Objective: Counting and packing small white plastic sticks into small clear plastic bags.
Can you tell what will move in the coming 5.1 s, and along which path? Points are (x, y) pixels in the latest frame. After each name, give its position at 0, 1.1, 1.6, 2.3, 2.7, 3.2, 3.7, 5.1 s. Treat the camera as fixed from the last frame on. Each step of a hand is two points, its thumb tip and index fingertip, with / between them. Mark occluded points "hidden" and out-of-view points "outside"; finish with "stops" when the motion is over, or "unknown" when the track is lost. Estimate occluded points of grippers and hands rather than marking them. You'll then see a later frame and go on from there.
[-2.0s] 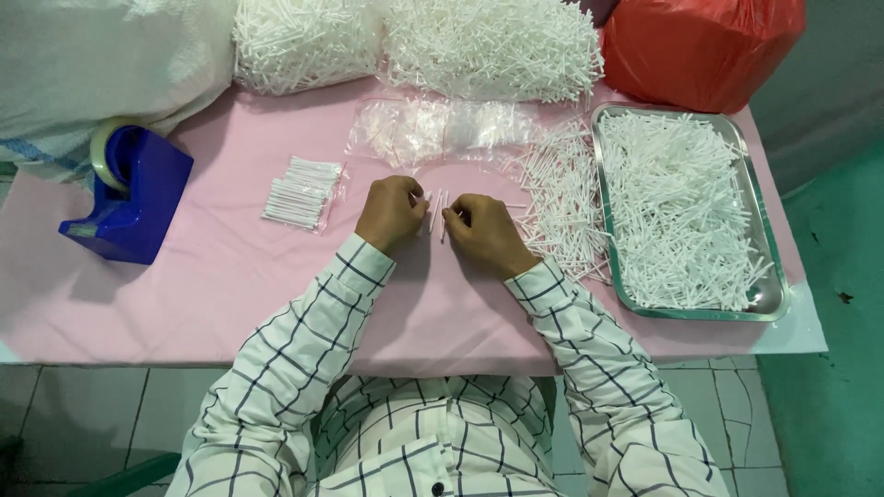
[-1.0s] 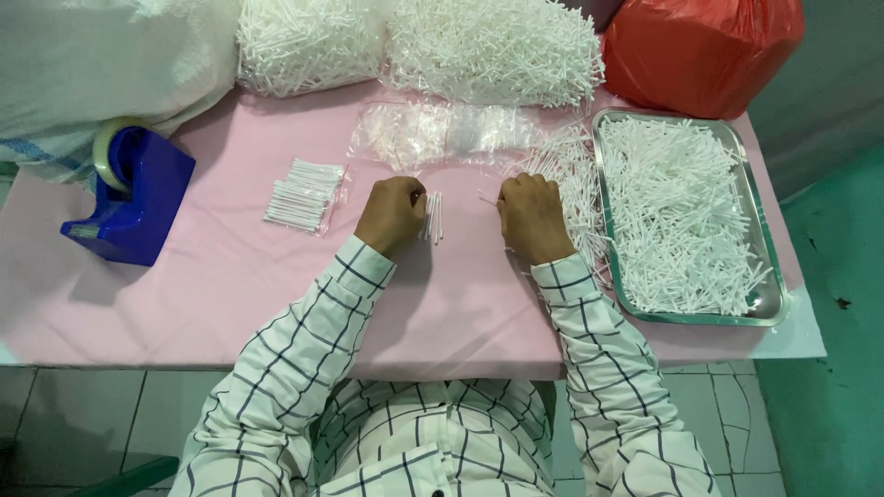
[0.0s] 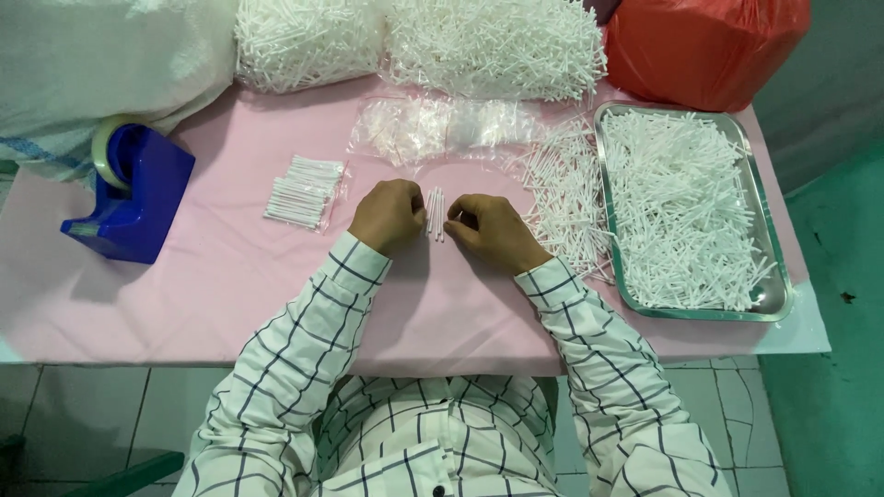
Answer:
bunch of white plastic sticks: hidden hidden (539, 209) (501, 178) (468, 185) (453, 185) (460, 191) (455, 185)
left hand: (420, 212)/(419, 211) (432, 212)/(426, 204) (432, 215)/(428, 202) (456, 201)/(455, 187) (475, 190)/(476, 184) (457, 176)/(464, 183) (461, 184)/(468, 189) (467, 186)/(466, 182)
right hand: (449, 227)/(447, 219) (546, 210)/(536, 199) (543, 211)/(537, 204) (499, 188)/(494, 179) (470, 202)/(462, 201) (503, 182)/(485, 176) (465, 194)/(469, 189) (464, 195)/(455, 204)

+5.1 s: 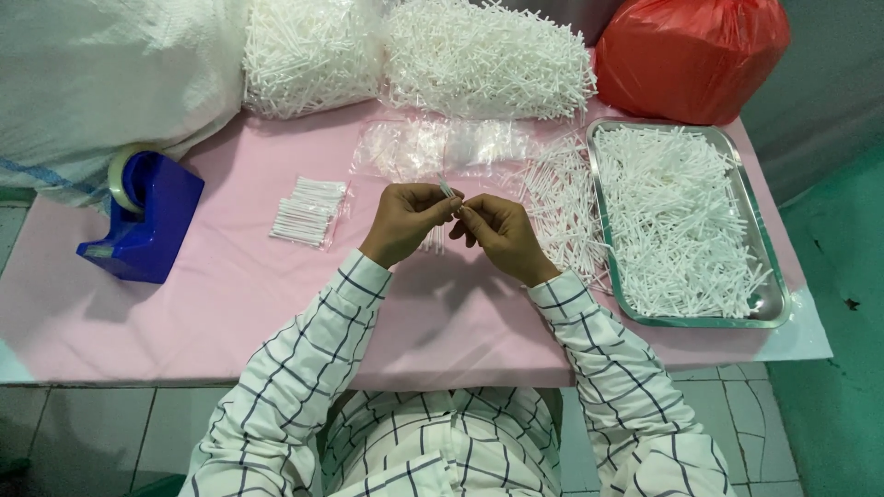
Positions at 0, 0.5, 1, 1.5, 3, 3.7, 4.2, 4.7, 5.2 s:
bunch of white plastic sticks: (452, 199) (452, 201) (451, 203) (454, 203) (452, 204) (458, 210) (446, 201) (467, 225) (465, 223)
left hand: (463, 200)/(463, 197) (463, 193)/(464, 196) (459, 188)/(462, 192) (465, 195)/(466, 198) (460, 197)/(463, 199) (466, 201)/(469, 202) (453, 188)/(455, 191) (474, 221)/(480, 222) (469, 219)/(474, 222)
right hand: (461, 208)/(452, 217) (458, 218)/(451, 225) (456, 218)/(449, 231) (454, 222)/(448, 233) (495, 206)/(489, 205) (471, 215)/(466, 217) (478, 223)/(475, 229) (480, 204)/(488, 217) (463, 205)/(466, 213)

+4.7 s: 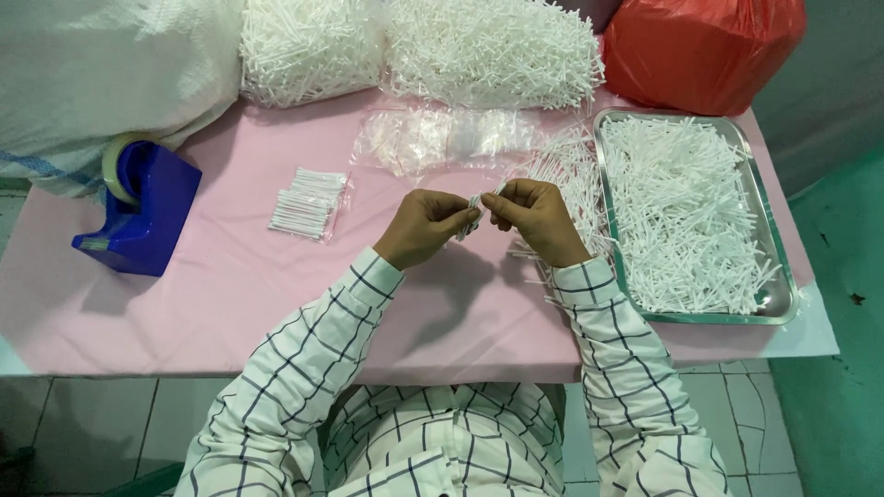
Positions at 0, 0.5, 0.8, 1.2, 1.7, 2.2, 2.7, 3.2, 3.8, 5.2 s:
bunch of white plastic sticks: (470, 217) (467, 215) (445, 204) (429, 222) hidden hidden hidden hidden hidden hidden
bundle of white plastic sticks: hidden hidden hidden hidden hidden hidden hidden (552, 206) (538, 172) (486, 182)
left hand: (478, 213)/(483, 214) (472, 210)/(477, 214) (447, 200)/(447, 202) (424, 208)/(418, 200) (439, 223)/(432, 199) (437, 211)/(431, 189) (470, 220)/(472, 211) (470, 221)/(474, 214) (514, 206)/(518, 200) (488, 196)/(493, 198)
right hand: (483, 195)/(492, 209) (466, 196)/(468, 205) (463, 195)/(463, 203) (450, 212)/(457, 205) (449, 223)/(444, 212) (522, 203)/(519, 197) (533, 253)/(544, 232) (550, 212)/(546, 207) (532, 184)/(527, 186) (531, 208)/(529, 208)

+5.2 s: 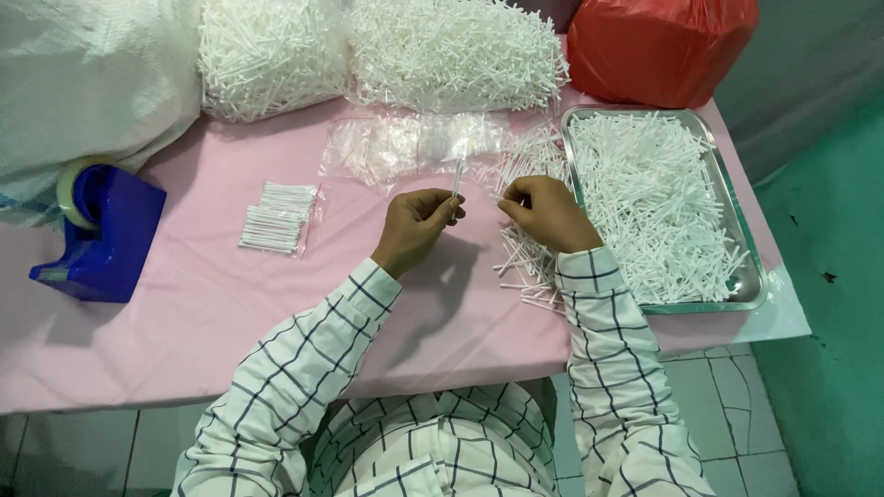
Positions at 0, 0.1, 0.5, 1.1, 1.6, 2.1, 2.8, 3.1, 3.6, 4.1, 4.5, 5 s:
bundle of white plastic sticks: (456, 185) (456, 186) (460, 191) (446, 181) (465, 207) (462, 202) (429, 175) (428, 172) (429, 170) (438, 176) (447, 185) (445, 188)
left hand: (458, 199)/(464, 201) (457, 199)/(463, 200) (460, 203)/(467, 202) (448, 191)/(452, 191) (466, 212)/(473, 216) (464, 207)/(470, 211) (431, 179)/(439, 182) (431, 180)/(439, 183) (428, 180)/(438, 180) (439, 186)/(445, 186) (456, 195)/(458, 191) (451, 190)/(455, 192)
right hand: (502, 208)/(501, 208) (496, 201)/(495, 204) (490, 184)/(492, 192) (480, 201)/(475, 197) (478, 185)/(482, 191) (465, 187)/(463, 197) (462, 213)/(463, 209) (477, 212)/(478, 212) (487, 198)/(490, 197) (460, 202)/(455, 208) (451, 204)/(447, 208) (447, 210)/(445, 211)

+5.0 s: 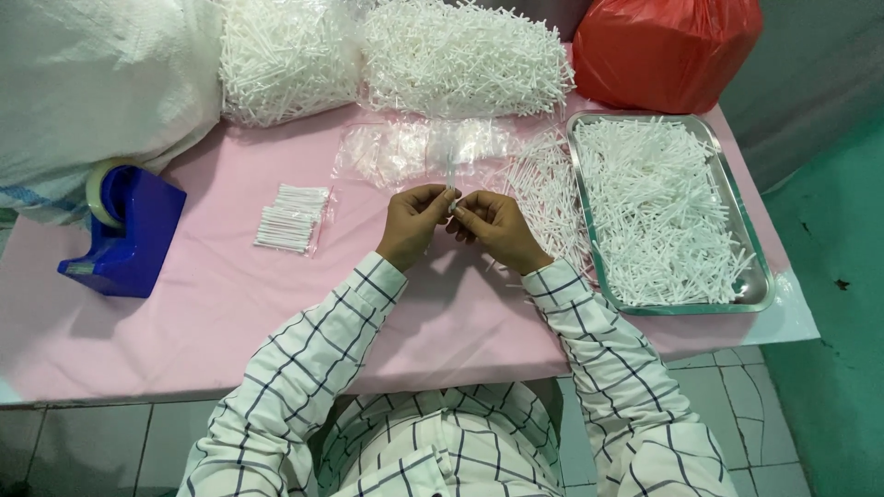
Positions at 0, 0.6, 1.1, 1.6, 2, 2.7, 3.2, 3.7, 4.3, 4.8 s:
bundle of white plastic sticks: (452, 189) (453, 191) (468, 203) (468, 202) (466, 201) (454, 194) (453, 194) (455, 194) (465, 198) (465, 199)
left hand: (457, 190)/(461, 192) (456, 192)/(460, 196) (470, 207)/(472, 214) (467, 208)/(472, 213) (469, 210)/(473, 212) (458, 198)/(462, 205) (458, 198)/(460, 206) (457, 199)/(459, 206) (463, 203)/(466, 211) (464, 207)/(468, 211)
right hand: (454, 210)/(451, 211) (467, 195)/(467, 197) (464, 189)/(465, 201) (469, 185)/(465, 198) (464, 187)/(461, 198) (499, 224)/(504, 229) (515, 224)/(519, 226) (499, 187)/(500, 182) (472, 191)/(467, 182) (468, 189)/(465, 192)

